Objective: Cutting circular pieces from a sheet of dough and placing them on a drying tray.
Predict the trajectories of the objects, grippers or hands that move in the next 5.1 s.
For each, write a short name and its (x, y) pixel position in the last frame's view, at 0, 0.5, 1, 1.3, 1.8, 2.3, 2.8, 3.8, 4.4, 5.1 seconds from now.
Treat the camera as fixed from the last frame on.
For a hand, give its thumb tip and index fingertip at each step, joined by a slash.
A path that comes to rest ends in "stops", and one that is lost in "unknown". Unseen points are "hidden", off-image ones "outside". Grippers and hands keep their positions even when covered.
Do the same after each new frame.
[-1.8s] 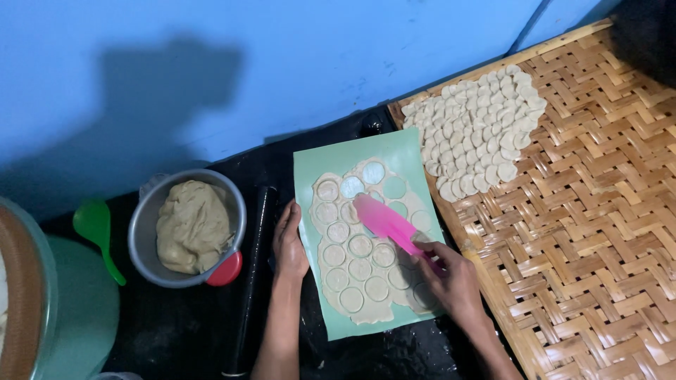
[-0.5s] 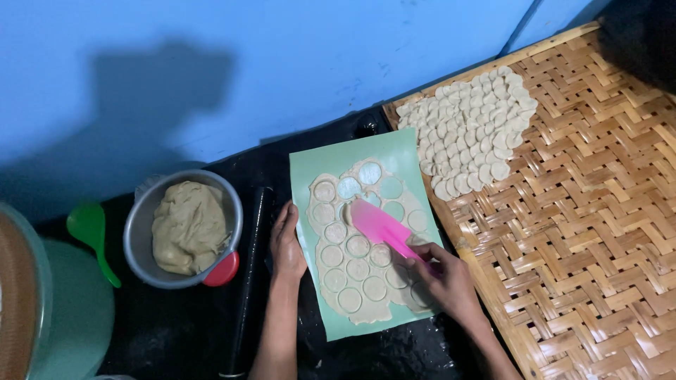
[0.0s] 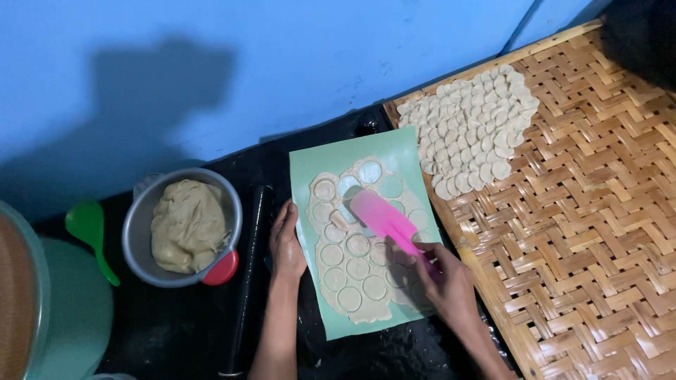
pink spatula: (388, 223) (351, 260) (358, 254) (360, 252) (360, 253) (357, 255) (372, 238) (370, 240) (373, 236) (371, 243)
right hand: (415, 260)/(418, 246) (380, 288)/(384, 279) (385, 286)/(390, 278) (389, 284)/(392, 277) (385, 287)/(390, 279) (382, 287)/(388, 282) (393, 277)/(396, 272) (393, 280)/(396, 274) (395, 274)/(394, 273) (397, 277)/(388, 283)

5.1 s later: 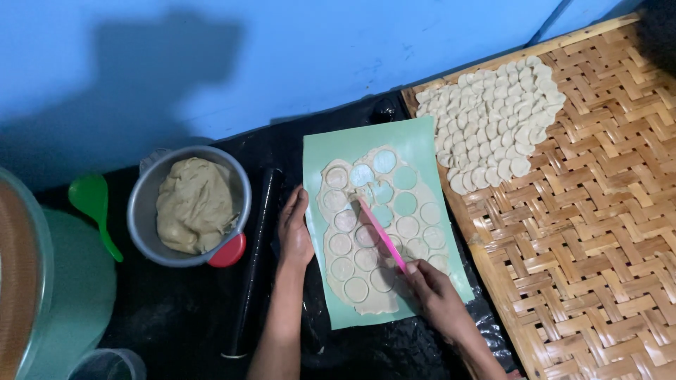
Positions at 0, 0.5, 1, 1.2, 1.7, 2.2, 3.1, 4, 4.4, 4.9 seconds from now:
pink spatula: (382, 234) (380, 228) (385, 221) (384, 219) (376, 217) (369, 220) (369, 221) (407, 213) (393, 225) (393, 234)
right hand: (408, 270)/(397, 275) (404, 258)/(388, 269) (408, 261)/(412, 245) (406, 258)/(409, 240) (400, 251)/(402, 235) (393, 253)/(397, 241) (392, 252)/(395, 246) (437, 255)/(436, 234) (426, 265)/(426, 246) (422, 269)/(422, 253)

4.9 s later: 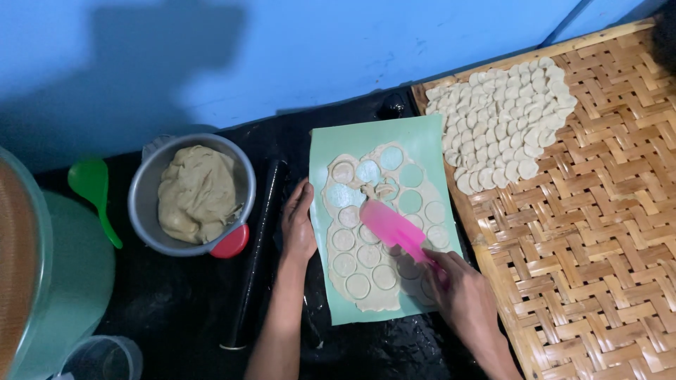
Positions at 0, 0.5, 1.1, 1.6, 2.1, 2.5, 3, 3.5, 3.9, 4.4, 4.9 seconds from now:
pink spatula: (398, 231) (391, 231) (439, 211) (570, 192) (579, 194) (598, 193) (454, 207) (397, 205) (385, 202) (389, 192) (392, 185)
round dough piece: (349, 216) (349, 216) (407, 182) (552, 157) (539, 162) stops
right hand: (426, 267)/(427, 251) (419, 262)/(422, 250) (459, 253)/(455, 247) (573, 232)/(580, 230) (581, 232)/(590, 229) (596, 240)/(609, 227) (472, 249)/(480, 232) (420, 246)/(421, 225) (408, 242)/(408, 221) (415, 235)/(416, 213) (417, 226)/(414, 205)

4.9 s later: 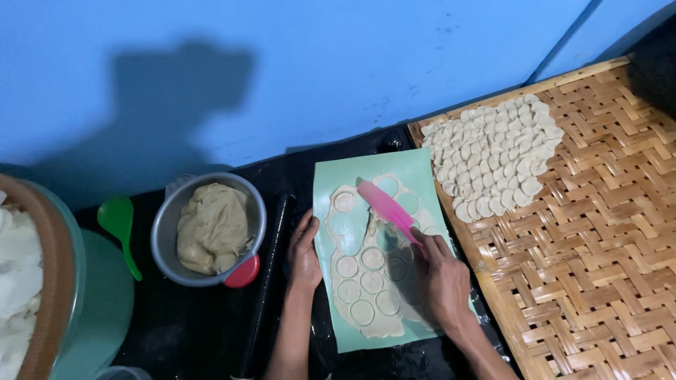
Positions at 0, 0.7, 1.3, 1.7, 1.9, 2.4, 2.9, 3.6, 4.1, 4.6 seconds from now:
pink spatula: (392, 212) (392, 209) (388, 217) (383, 220) (379, 224) (425, 221) (564, 203) (575, 208) (599, 208) (443, 231)
green mat with rolled dough sheet: (384, 249) (386, 249) (385, 250) (386, 250) (386, 250) (388, 251) (383, 244) (404, 257) (407, 258) (413, 256)
round dough piece: (344, 201) (344, 201) (344, 201) (345, 202) (346, 203) (390, 196) (548, 169) (545, 175) stops
left hand: (313, 221)/(319, 207) (314, 222)/(320, 207) (315, 223)/(320, 208) (316, 222)/(321, 208) (316, 222)/(322, 207) (316, 222)/(323, 208) (315, 221)/(323, 208) (334, 223)/(342, 210) (337, 222)/(342, 210) (342, 221)/(350, 207)
right hand: (418, 250)/(413, 230) (417, 251)/(414, 230) (414, 252)/(412, 233) (407, 254)/(407, 242) (408, 258)/(404, 247) (451, 262)/(445, 253) (572, 243)/(575, 235) (585, 243)/(589, 237) (600, 251)/(611, 239) (472, 273)/(474, 255)

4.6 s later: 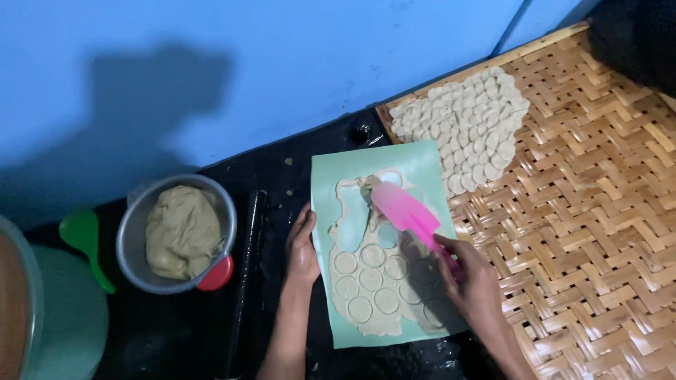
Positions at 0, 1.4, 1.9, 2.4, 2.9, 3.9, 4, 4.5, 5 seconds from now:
pink spatula: (411, 215) (444, 221) (442, 215) (441, 217) (438, 216) (529, 176) (541, 167) (546, 163) (561, 164)
green mat with rolled dough sheet: (384, 243) (348, 214) (347, 214) stops
round dough piece: (397, 200) (397, 200) (397, 200) (397, 200) (397, 200) (507, 144) (520, 135) (521, 133) (512, 138)
left hand: (310, 214)/(318, 199) (272, 201)/(285, 190) (271, 205)/(283, 192) (271, 205)/(283, 194) (272, 206)/(281, 196) (271, 203)/(282, 188) stops
right hand: (440, 255)/(441, 237) (460, 258)/(466, 242) (459, 252)/(464, 238) (463, 254)/(466, 240) (461, 253)/(464, 238) (538, 219)/(541, 209) (549, 208)/(554, 200) (555, 198)/(562, 188) (565, 200)/(575, 189)

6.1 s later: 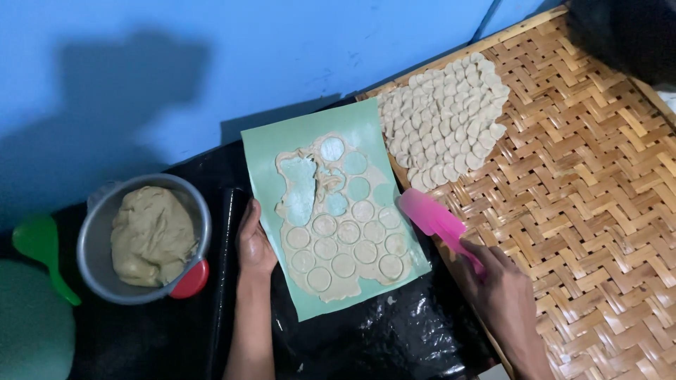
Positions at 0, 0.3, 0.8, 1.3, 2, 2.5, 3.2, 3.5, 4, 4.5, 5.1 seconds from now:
pink spatula: (438, 222) (438, 229) (438, 229) (435, 228) (431, 226) (481, 195) (531, 142) (545, 140) (445, 198) (446, 248) (443, 253)
round dough piece: (390, 217) (390, 217) (390, 217) (390, 217) (392, 210) (455, 166) (506, 116) (500, 120) stops
right hand: (458, 259)/(465, 242) (459, 264)/(462, 249) (462, 262)/(464, 248) (460, 261)/(461, 245) (464, 261)/(458, 253) (506, 235)/(499, 230) (542, 177)/(545, 169) (551, 172)/(561, 161) (472, 234)/(473, 217) (470, 284)/(474, 264) (468, 285)/(469, 268)

